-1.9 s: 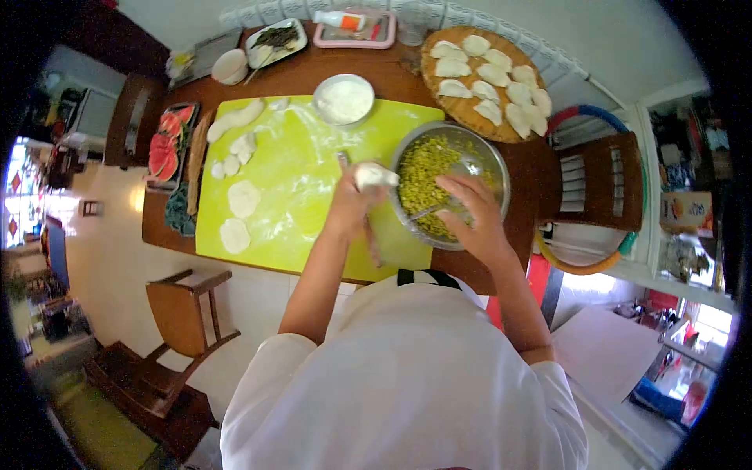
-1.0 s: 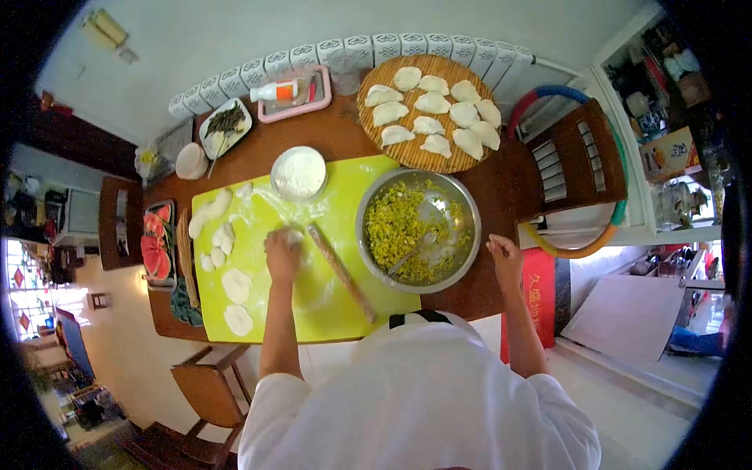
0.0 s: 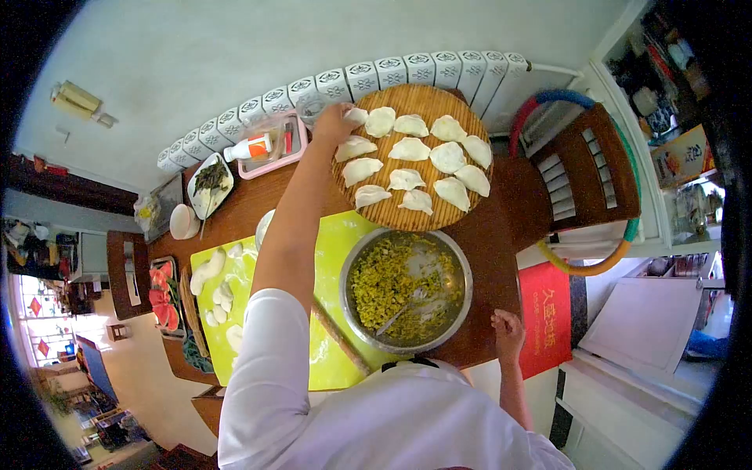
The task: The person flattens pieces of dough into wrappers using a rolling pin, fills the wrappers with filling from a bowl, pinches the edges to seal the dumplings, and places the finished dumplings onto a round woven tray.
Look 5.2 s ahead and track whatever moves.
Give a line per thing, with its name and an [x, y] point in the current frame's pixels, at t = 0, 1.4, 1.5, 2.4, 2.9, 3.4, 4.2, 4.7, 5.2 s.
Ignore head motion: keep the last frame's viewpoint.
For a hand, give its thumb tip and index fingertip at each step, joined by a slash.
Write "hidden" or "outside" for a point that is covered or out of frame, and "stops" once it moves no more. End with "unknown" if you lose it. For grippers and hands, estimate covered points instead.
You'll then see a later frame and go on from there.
white folded dumpling: [355, 116] [336, 133] [336, 133] [336, 133] [336, 133] [336, 133] hidden hidden hidden
larger round dough wrapper: hidden [245, 334] [243, 333] [240, 337] [239, 334] [223, 353] [307, 347] stops
metal spoon: [397, 314] [397, 314] [397, 314] [397, 314] [397, 314] [397, 314] [396, 320] [429, 275] [432, 326]
left hand: [356, 123]/[351, 110] [229, 329]/[215, 330] [231, 323]/[214, 326] [224, 351]/[223, 350] [234, 336]/[228, 335] [221, 355]/[216, 354] [269, 347]/[295, 330] unknown
right hand: [498, 316]/[497, 312] [386, 336]/[382, 328] [389, 339]/[382, 332] [394, 331]/[392, 321] [382, 336]/[380, 329] [409, 318]/[411, 308] [396, 332]/[391, 325] [436, 289]/[441, 283] [441, 320]/[435, 323]

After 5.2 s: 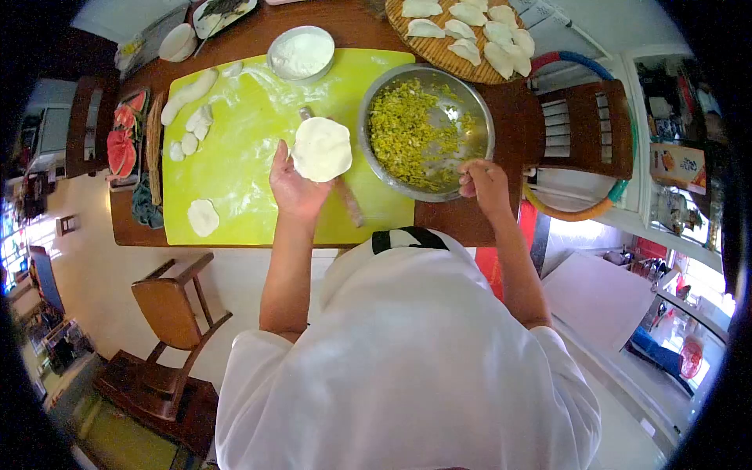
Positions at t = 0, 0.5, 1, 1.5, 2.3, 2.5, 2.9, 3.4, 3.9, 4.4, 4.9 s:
larger round dough wrapper: [321, 149] [331, 147] [375, 133] [400, 123] [346, 130] [342, 132] [368, 135] [396, 126] stops
metal spoon: [452, 174] [420, 164] [443, 146] [412, 154] [429, 154] [431, 162] [450, 150] [410, 153] [426, 134] [415, 140] [418, 137]
left hand: [280, 142]/[316, 120] [303, 138]/[325, 122] [354, 116]/[373, 110] [370, 111]/[395, 98] [318, 121]/[337, 106] [313, 123]/[333, 109] [337, 121]/[361, 110] [368, 110]/[392, 98] [368, 104]/[394, 95] [360, 106]/[392, 97] [359, 105]/[388, 94]
right hand: [471, 162]/[460, 168] [444, 149]/[431, 149] [479, 148]/[461, 140] [422, 182]/[417, 158] [441, 161]/[435, 159] [449, 165]/[439, 162] [479, 160]/[465, 153] [421, 185]/[415, 166] [466, 165]/[448, 153] [458, 163]/[438, 158] [465, 156]/[445, 151]

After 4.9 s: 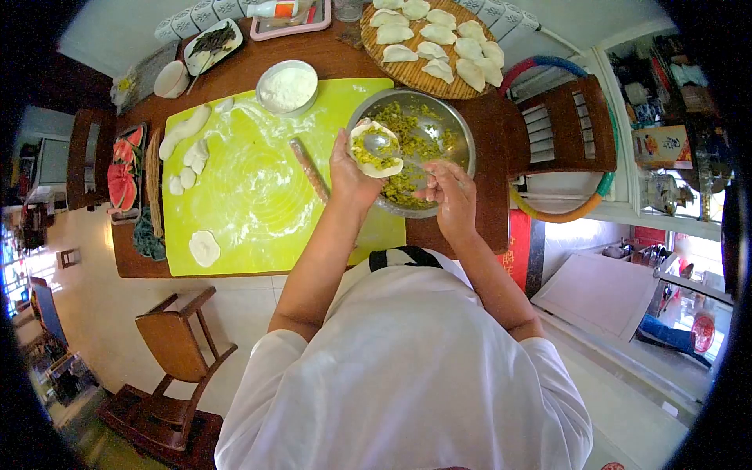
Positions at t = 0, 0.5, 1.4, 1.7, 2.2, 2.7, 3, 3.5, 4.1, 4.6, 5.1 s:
larger round dough wrapper: [376, 148] [365, 143] [371, 147] [363, 144] [353, 139] [371, 146] [374, 147] [361, 148] [397, 167] [401, 175] [398, 180]
metal spoon: [399, 156] [407, 167] [402, 164] [401, 159] [414, 190] [402, 153] [401, 153] [430, 186] hidden hidden hidden
left hand: [343, 132]/[369, 119] [334, 131]/[359, 115] [337, 133]/[368, 119] [330, 132]/[361, 117] [321, 127]/[346, 112] [335, 131]/[366, 116] [341, 130]/[371, 118] [328, 134]/[357, 118] [370, 141]/[400, 135] [392, 153]/[404, 145] [402, 164]/[410, 155]
right hand: [443, 168]/[425, 166] [442, 186]/[432, 179] [442, 181]/[425, 181] [438, 188]/[427, 179] [438, 202]/[429, 188] [448, 164]/[430, 164] [440, 166]/[423, 163] [435, 193]/[433, 184] [419, 197]/[417, 188] [409, 185]/[416, 175] [408, 185]/[417, 174]

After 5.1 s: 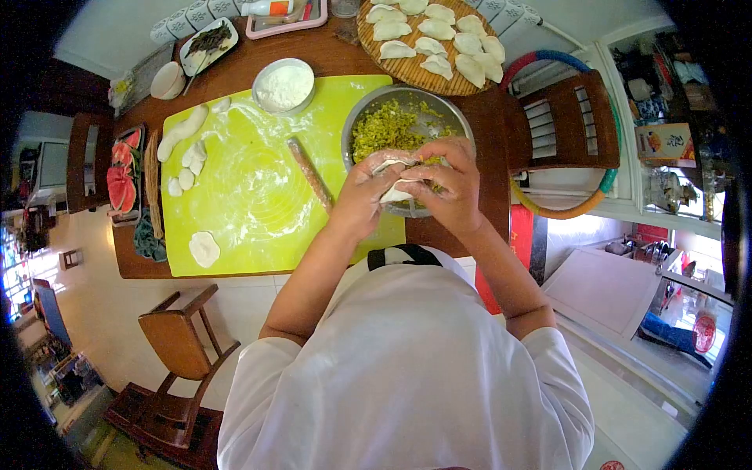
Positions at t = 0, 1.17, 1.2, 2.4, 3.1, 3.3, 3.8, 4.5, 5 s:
larger round dough wrapper: [394, 182] [395, 179] [394, 177] [396, 179] [417, 160] [422, 153] [426, 159] [419, 166] [410, 171]
left hand: [398, 166]/[406, 155] [410, 201]/[406, 150] [411, 199]/[404, 149] [406, 205]/[409, 151] [420, 185]/[407, 121] [424, 178]/[413, 118] [423, 177]/[421, 154] [425, 193]/[415, 159] [439, 211]/[426, 125]
right hand: [404, 188]/[413, 177] [399, 200]/[412, 171] [399, 200]/[413, 167] [397, 193]/[398, 139] [440, 153]/[420, 131] [448, 146]/[422, 131] [455, 149]/[418, 136] [449, 154]/[413, 142] [442, 157]/[419, 139]

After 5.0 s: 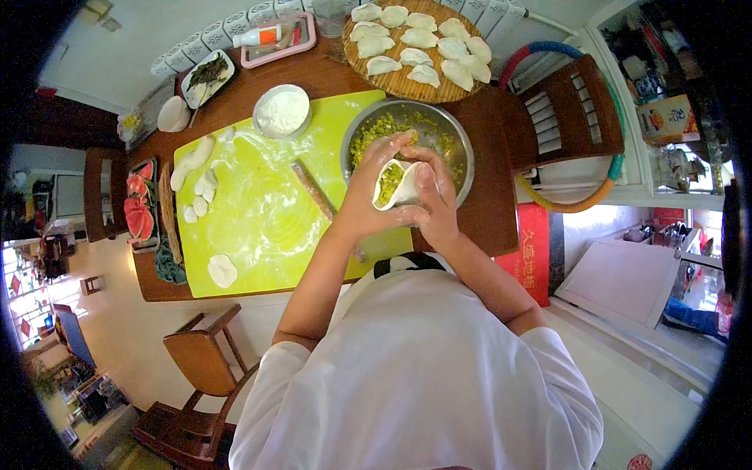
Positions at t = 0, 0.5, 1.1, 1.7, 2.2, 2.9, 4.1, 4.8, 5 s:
larger round dough wrapper: [396, 184] [394, 189] [429, 175] [406, 177] [396, 178] [402, 178] [409, 168] [394, 165] [392, 161]
left hand: [428, 220]/[406, 138] [424, 205]/[404, 142] [383, 166]/[387, 163] [437, 208]/[424, 139] [417, 178]/[421, 152] [414, 170]/[415, 143] [419, 179]/[384, 135] [412, 185]/[405, 142] [410, 182]/[405, 140]
right hand: [423, 167]/[403, 153] [412, 172]/[394, 166] [451, 163]/[426, 157] [430, 161]/[413, 157] [417, 164]/[407, 164] [423, 165]/[407, 170] [433, 151]/[406, 152] [405, 182]/[409, 172] [404, 179]/[407, 167]

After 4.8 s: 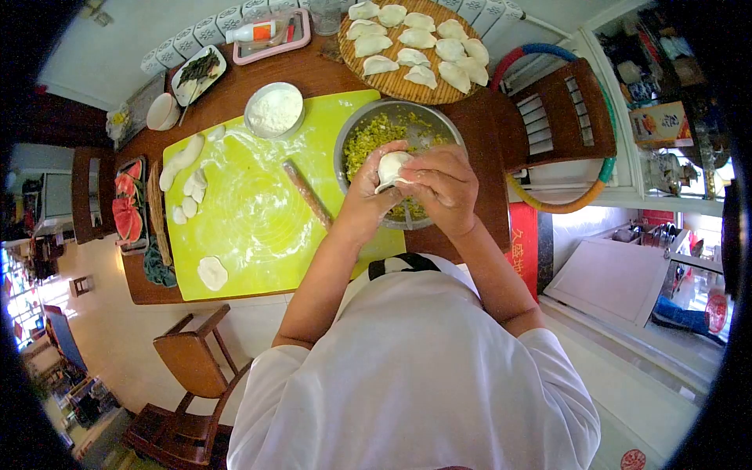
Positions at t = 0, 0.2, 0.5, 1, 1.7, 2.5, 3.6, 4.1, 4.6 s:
larger round dough wrapper: [394, 170] [392, 166] [395, 162] [430, 101] [425, 5] [426, 11] stops
smaller round dough wrapper: [213, 274] [213, 274] [213, 274] [213, 274] [213, 274] [213, 274] [207, 273] [215, 269] [222, 256]
metal spoon: [407, 215] [407, 215] [407, 215] [407, 215] [407, 215] [407, 215] [407, 215] [407, 215] [404, 194]
left hand: [411, 190]/[404, 146] [408, 187]/[403, 144] [393, 183]/[391, 131] [377, 158]/[372, 131] [373, 177]/[373, 163] [316, 205]/[320, 213] [208, 250]/[187, 263] [204, 271]/[203, 276] [213, 255]/[204, 253]
right hand: [403, 188]/[409, 178] [402, 184]/[406, 173] [397, 175]/[394, 132] [444, 93]/[421, 91] [422, 9]/[426, 0] [421, 115]/[423, 114] [414, 202]/[413, 195] [420, 203]/[408, 199] [409, 207]/[403, 205]

